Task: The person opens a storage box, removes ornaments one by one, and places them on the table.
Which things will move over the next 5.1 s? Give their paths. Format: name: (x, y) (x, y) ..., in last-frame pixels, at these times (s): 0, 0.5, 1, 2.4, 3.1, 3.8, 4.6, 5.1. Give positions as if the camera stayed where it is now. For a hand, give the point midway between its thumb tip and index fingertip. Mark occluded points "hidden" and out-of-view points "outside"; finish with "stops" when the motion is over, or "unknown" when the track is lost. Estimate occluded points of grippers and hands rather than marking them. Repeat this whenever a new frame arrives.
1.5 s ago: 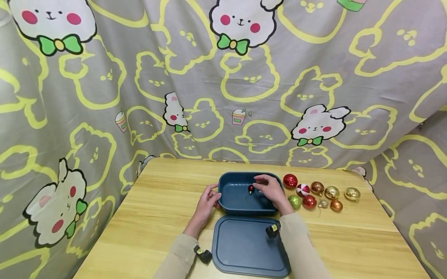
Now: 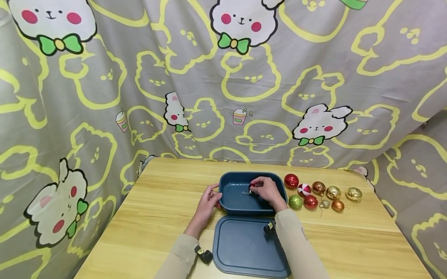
small shiny red ball ornament: (251, 188) (253, 184) (254, 180) (283, 180) (314, 185) (342, 193) (355, 202) (357, 207)
right hand: (252, 187) (252, 183) (253, 181) (284, 180) (316, 185) (344, 194) (359, 202) (362, 206)

